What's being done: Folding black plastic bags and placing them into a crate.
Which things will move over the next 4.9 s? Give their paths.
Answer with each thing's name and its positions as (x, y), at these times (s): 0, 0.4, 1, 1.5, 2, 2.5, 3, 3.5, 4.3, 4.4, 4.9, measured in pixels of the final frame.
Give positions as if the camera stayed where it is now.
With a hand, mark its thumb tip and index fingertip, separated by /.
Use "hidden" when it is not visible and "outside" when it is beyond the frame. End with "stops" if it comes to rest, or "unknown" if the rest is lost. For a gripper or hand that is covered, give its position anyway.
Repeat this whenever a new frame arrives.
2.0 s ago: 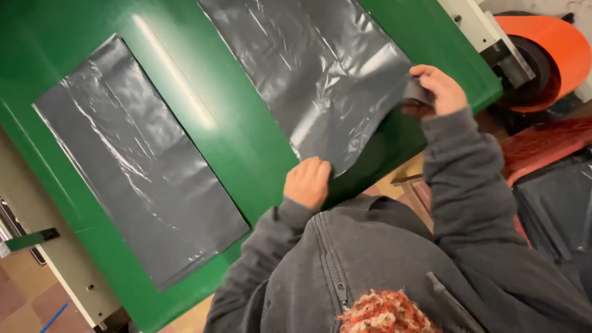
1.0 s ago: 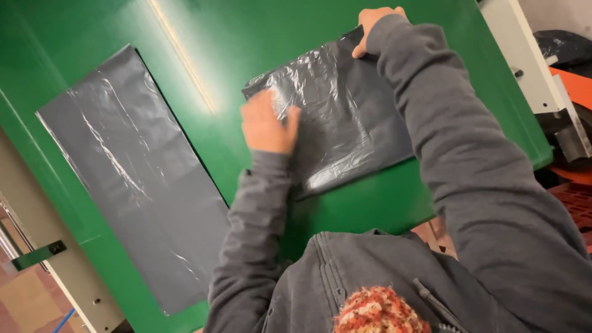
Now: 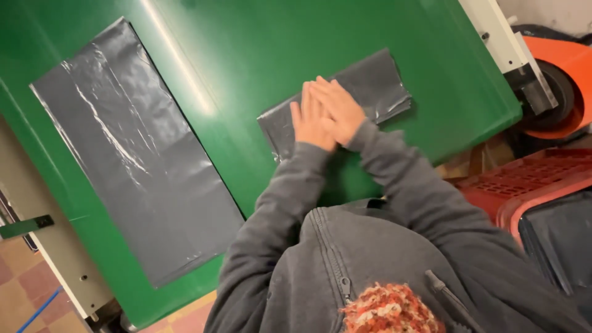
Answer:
black plastic bag: (338, 104) (335, 116) (361, 113) (308, 148) stops
black plastic bag: (137, 153) (137, 153) (137, 153) (137, 153) (147, 183) (184, 180) (196, 160) (178, 150) (193, 175) (202, 176) (222, 159)
left hand: (335, 118)/(323, 89) (306, 172)/(303, 150) (331, 113)/(322, 117) (266, 216)/(233, 189) (223, 218)/(215, 208) (181, 243)/(176, 236) (128, 146)/(119, 146) (119, 142)/(162, 137) (197, 220)/(196, 210) (213, 223)/(212, 216) (205, 155)/(189, 153)
right hand: (324, 126)/(315, 94) (348, 131)/(349, 95) (380, 125)/(374, 114) (309, 182)/(299, 167) (237, 214)/(212, 199) (300, 183)/(297, 177) (211, 100)/(209, 90) (194, 106)/(186, 93) (205, 220)/(185, 202) (222, 220)/(204, 210) (244, 163)/(243, 167)

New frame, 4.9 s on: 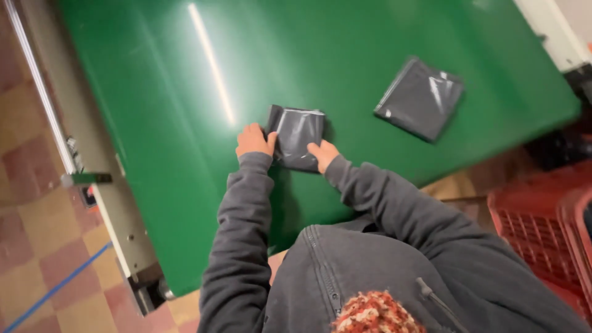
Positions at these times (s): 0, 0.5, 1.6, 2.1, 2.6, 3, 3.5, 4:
black plastic bag: (297, 138) (438, 74) outside outside outside outside hidden hidden
left hand: (280, 133)/(264, 131) (407, 65)/(391, 61) (516, 133)/(532, 119) (438, 155)/(443, 145) (455, 163)/(462, 155) (462, 167)/(468, 140) (475, 149)/(474, 125) (484, 162)/(469, 130)
right hand: (312, 144)/(308, 149) (450, 72)/(465, 61) outside outside (586, 227)/outside (589, 243)/outside unknown

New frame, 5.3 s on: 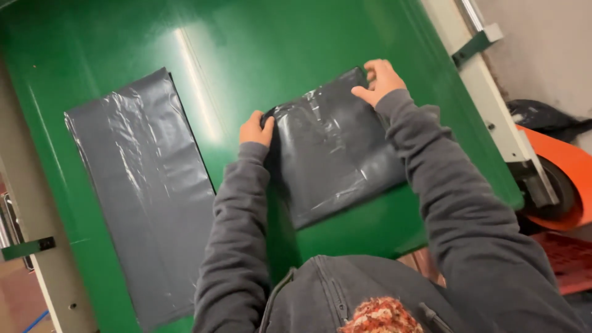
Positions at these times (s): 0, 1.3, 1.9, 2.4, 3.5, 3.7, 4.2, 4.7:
black plastic bag: (335, 148) (334, 163) (361, 163) (367, 182) (345, 202) stops
black plastic bag: (143, 194) (143, 194) (143, 194) (143, 194) (166, 259) (183, 243) (211, 202) (195, 220)
left hand: (272, 117)/(263, 117) (294, 202)/(278, 185) (325, 163)/(333, 177) (335, 181)/(322, 173) outside (163, 314)/(160, 307) (142, 184)/(135, 184) (138, 211)/(182, 200)
right hand: (354, 90)/(364, 69) (390, 162)/(380, 158) (362, 201)/(357, 195) (392, 194)/(395, 193) (274, 292)/(270, 288) (294, 250)/(294, 240) (232, 153)/(231, 137) (222, 187)/(215, 182)

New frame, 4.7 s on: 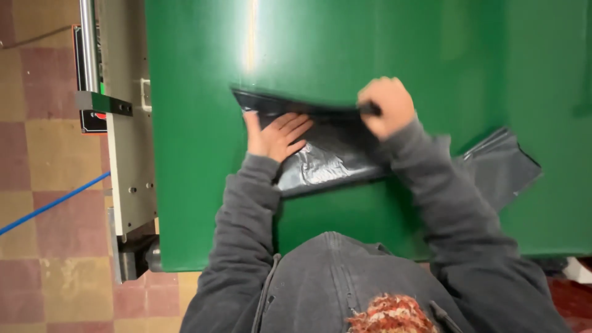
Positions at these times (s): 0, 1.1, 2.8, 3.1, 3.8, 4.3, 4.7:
black plastic bag: (319, 139) (350, 147) outside outside hidden hidden hidden
black plastic bag: hidden hidden hidden hidden (434, 88) (434, 88) (445, 101)
left hand: (255, 112)/(294, 114) (320, 130)/(313, 138) (518, 206)/(523, 192) unknown
right hand: (364, 110)/(362, 101) (362, 158)/(356, 147) outside outside unknown

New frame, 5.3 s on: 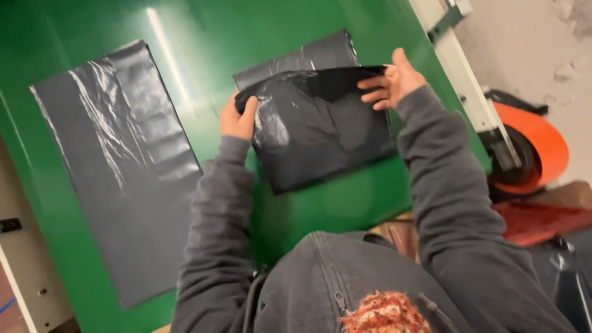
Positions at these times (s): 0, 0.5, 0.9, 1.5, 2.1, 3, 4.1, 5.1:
black plastic bag: (319, 116) (326, 116) (325, 122) (319, 129) (349, 148) (364, 174) stops
black plastic bag: (120, 171) (120, 171) (120, 171) (120, 171) (120, 171) (188, 174) (240, 170) (228, 179)
left hand: (257, 103)/(253, 97) (273, 83)/(253, 72) (250, 101)/(298, 97) (293, 182)/(284, 165) (314, 135)/(319, 150) (239, 294)/(216, 266) (139, 163)/(133, 163) (158, 224)/(144, 207)
right hand: (401, 49)/(367, 72) (345, 55)/(354, 27) (366, 89)/(364, 84) (372, 138)/(364, 128) (364, 169)/(360, 167) (246, 256)/(227, 240) (246, 117)/(253, 114) (259, 188)/(249, 182)

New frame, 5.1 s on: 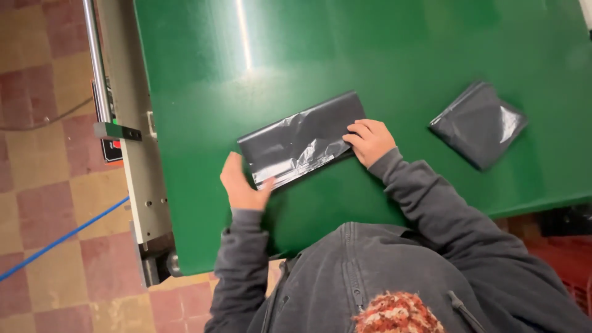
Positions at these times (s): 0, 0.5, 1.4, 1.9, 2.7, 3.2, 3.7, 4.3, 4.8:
black plastic bag: (303, 141) (341, 161) (533, 89) (518, 98) outside outside hidden hidden hidden
left hand: (258, 170)/(243, 154) (304, 147)/(312, 161) (433, 77)/(416, 72) (431, 80)/(417, 60) unknown
right hand: (354, 145)/(345, 137) (333, 190)/(320, 182) (482, 87)/(511, 75) (467, 96)/(516, 67) outside outside outside (497, 102)/(517, 91) (483, 104)/(511, 94)

